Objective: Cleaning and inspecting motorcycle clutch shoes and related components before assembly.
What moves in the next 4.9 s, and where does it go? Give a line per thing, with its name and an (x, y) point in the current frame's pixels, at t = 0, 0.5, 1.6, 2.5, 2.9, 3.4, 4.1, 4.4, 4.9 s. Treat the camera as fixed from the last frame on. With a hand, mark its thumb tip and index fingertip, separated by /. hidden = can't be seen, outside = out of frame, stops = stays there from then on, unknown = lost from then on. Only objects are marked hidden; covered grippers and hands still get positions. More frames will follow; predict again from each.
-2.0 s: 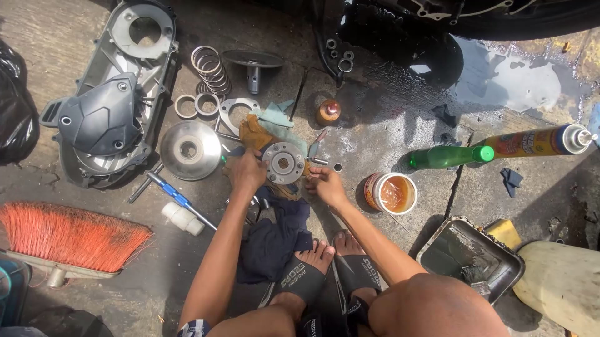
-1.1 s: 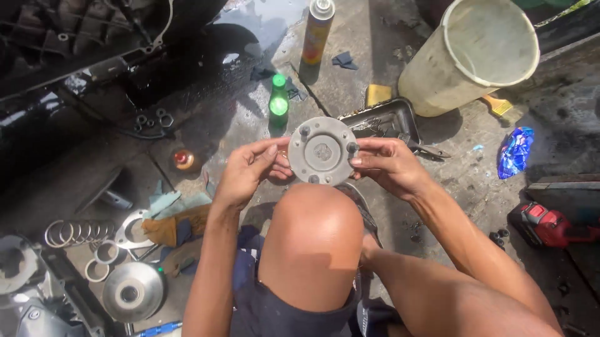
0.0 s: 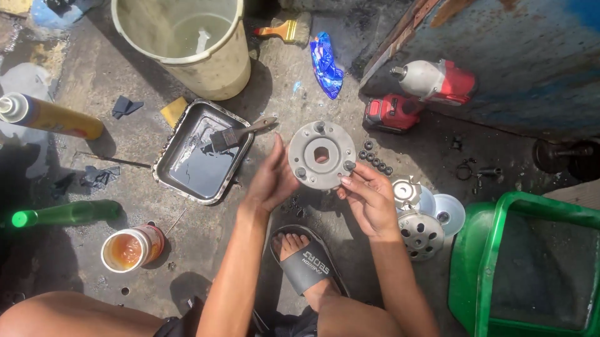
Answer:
round metal clutch plate: (322, 155) (347, 154) (367, 153) (363, 152) (358, 143) (357, 138) stops
small black rubber damper: hidden hidden hidden hidden (431, 175) (403, 124) (382, 138) (381, 140) (382, 134)
left hand: (277, 133)/(309, 134) (321, 138)/(349, 132) (343, 134)/(367, 137) (334, 132)/(364, 130) (330, 122)/(357, 121) (328, 110)/(355, 111) (328, 109)/(352, 110) (331, 108)/(352, 111) (329, 117)/(350, 118)
right hand: (345, 180)/(345, 159) (483, 183)/(484, 172) (475, 145)/(477, 138) (420, 198)/(427, 197) (433, 180)/(431, 171) (399, 127)/(411, 112) (384, 139)/(389, 132) (385, 140)/(401, 128) (427, 140)/(427, 139)

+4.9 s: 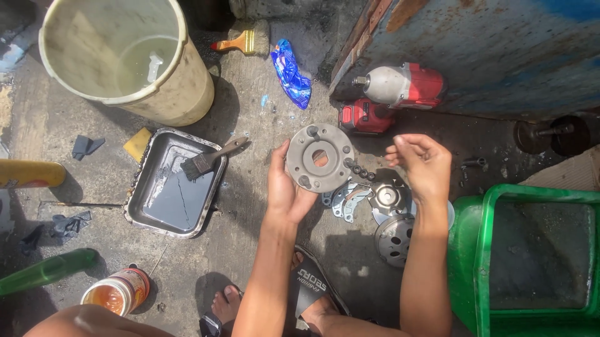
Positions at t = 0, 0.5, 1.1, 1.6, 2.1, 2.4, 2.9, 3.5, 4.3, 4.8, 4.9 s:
round metal clutch plate: (320, 158) (342, 154) (387, 160) (418, 161) (417, 161) (414, 161) (410, 162) (407, 150) (403, 152) stops
small black rubber damper: (346, 149) (367, 141) (412, 149) (446, 151) hidden hidden hidden hidden hidden hidden hidden
small black rubber damper: hidden hidden hidden (459, 166) (402, 159) (399, 161) (390, 163) (391, 141) (387, 144) (381, 145) (381, 145)
left hand: (284, 141)/(309, 136) (307, 145)/(327, 139) (356, 140)/(379, 137) (389, 134)/(412, 138) (392, 142)/(411, 142) (395, 145)/(419, 137) (389, 151)/(409, 143) (382, 135)/(393, 134) (379, 136)/(389, 139) (371, 140)/(382, 140) (371, 141)/(381, 140)
right hand: (399, 140)/(399, 139) (447, 130)/(448, 130) (450, 156)/(453, 153) (463, 167)/(465, 163) (407, 160)/(408, 156) (405, 160)/(409, 159) (394, 165)/(398, 168) (445, 133)/(448, 132) (439, 123)/(440, 119) (430, 171)/(439, 166) (425, 177)/(431, 170)

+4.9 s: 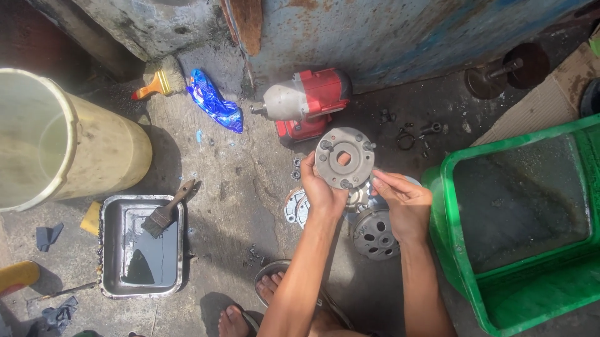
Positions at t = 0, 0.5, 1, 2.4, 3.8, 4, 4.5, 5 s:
round metal clutch plate: (344, 158) (343, 158) (342, 156) (270, 174) outside outside outside outside
small black rubber damper: (322, 157) (320, 164) (318, 163) (241, 182) hidden hidden hidden hidden
small black rubber damper: (373, 174) (357, 181) (356, 182) (283, 198) hidden hidden hidden hidden
left hand: (311, 156)/(321, 152) (305, 157)/(317, 146) (304, 158)/(316, 149) (230, 176)/(246, 166) outside outside outside outside
right hand: (373, 181)/(378, 172) (362, 185)/(366, 178) (361, 182)/(385, 179) (389, 175)/(382, 177) outside outside outside outside

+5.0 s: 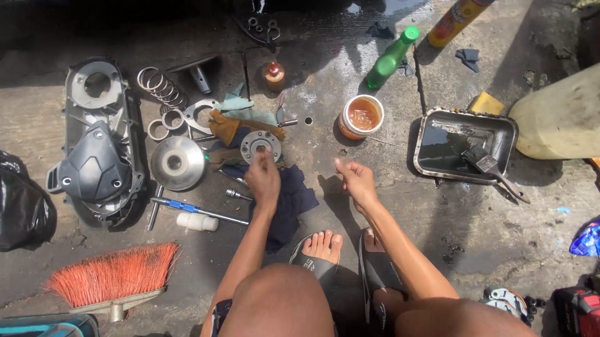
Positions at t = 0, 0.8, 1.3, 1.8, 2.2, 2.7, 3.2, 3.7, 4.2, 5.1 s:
curved clutch shoe: (506, 289) (506, 289) (507, 289) (499, 284) (491, 282) (497, 270) (415, 199) (340, 174) (335, 180) (339, 177)
pair of curved clutch shoes: (508, 307) (508, 307) (503, 305) (500, 303) (504, 302) (515, 291) (446, 208) (359, 172) (351, 175) (354, 171)
left hand: (268, 150)/(271, 159) (524, 273)/(529, 270) (529, 295)/(540, 285) (526, 290)/(528, 282) (527, 291)/(523, 279) (535, 282)/(534, 268) (436, 202)/(433, 188) (341, 174)/(336, 166) stops
right hand: (339, 163)/(338, 172) (518, 305)/(537, 311) (508, 297)/(543, 324) (522, 310)/(526, 325) (529, 309)/(526, 321) (537, 293)/(548, 306) (453, 222)/(476, 209) (360, 183)/(368, 163) (355, 179)/(360, 170) (365, 178)/(368, 168)

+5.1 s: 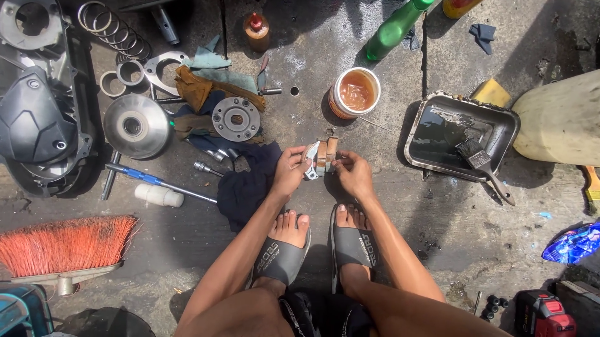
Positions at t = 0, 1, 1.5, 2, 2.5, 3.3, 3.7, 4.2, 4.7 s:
curved clutch shoe: (311, 160) (309, 161) (273, 156) (201, 176) (308, 152) (354, 170) (357, 150) (389, 168) (378, 173)
pair of curved clutch shoes: (327, 154) (326, 159) (333, 165) (333, 165) (333, 165) hidden hidden hidden hidden
dark navy cloth: (247, 187) (247, 187) (263, 196) (288, 176) (467, 174) (402, 139) (385, 144) (364, 169) (327, 195)
left hand: (310, 162)/(302, 149) (308, 162)/(300, 149) (282, 174)/(251, 140) (210, 185)/(195, 153) (292, 159)/(296, 94) (337, 179)/(349, 130) (340, 164)/(338, 105) (411, 201)/(397, 149) (280, 178)/(284, 143)
right hand: (334, 164)/(340, 154) (333, 169)/(341, 156) (286, 186)/(285, 175) (315, 166)/(309, 162) (408, 234)/(462, 198) (518, 92)/(474, 71) (424, 198)/(419, 138) (369, 213)/(391, 133) (380, 188)/(394, 149)

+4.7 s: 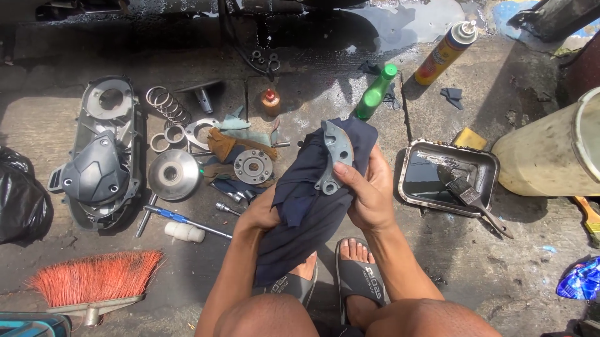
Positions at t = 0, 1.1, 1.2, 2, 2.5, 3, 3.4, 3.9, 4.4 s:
curved clutch shoe: (337, 154) (307, 169) (299, 179) (316, 181) (321, 170) (346, 171) (347, 132) (342, 148) (340, 189)
dark navy cloth: (309, 192) (297, 150) (293, 156) (301, 159) (308, 151) (335, 152) (335, 170) (329, 178) (315, 169)
left hand: (267, 160)/(271, 139) (283, 165)/(292, 174) (260, 167)/(274, 183) (292, 177)/(284, 155) (291, 155)/(298, 152) (336, 183)/(336, 149) (343, 182)/(333, 174) (339, 184)/(330, 180) (334, 179)/(323, 157)
right hand: (338, 163)/(346, 137) (290, 205)/(305, 167) (286, 210)/(300, 170) (307, 210)/(319, 172) (315, 197)/(327, 166) (338, 174)/(343, 153) (350, 174)/(350, 157) (349, 175)/(345, 162) (353, 183)/(340, 181)

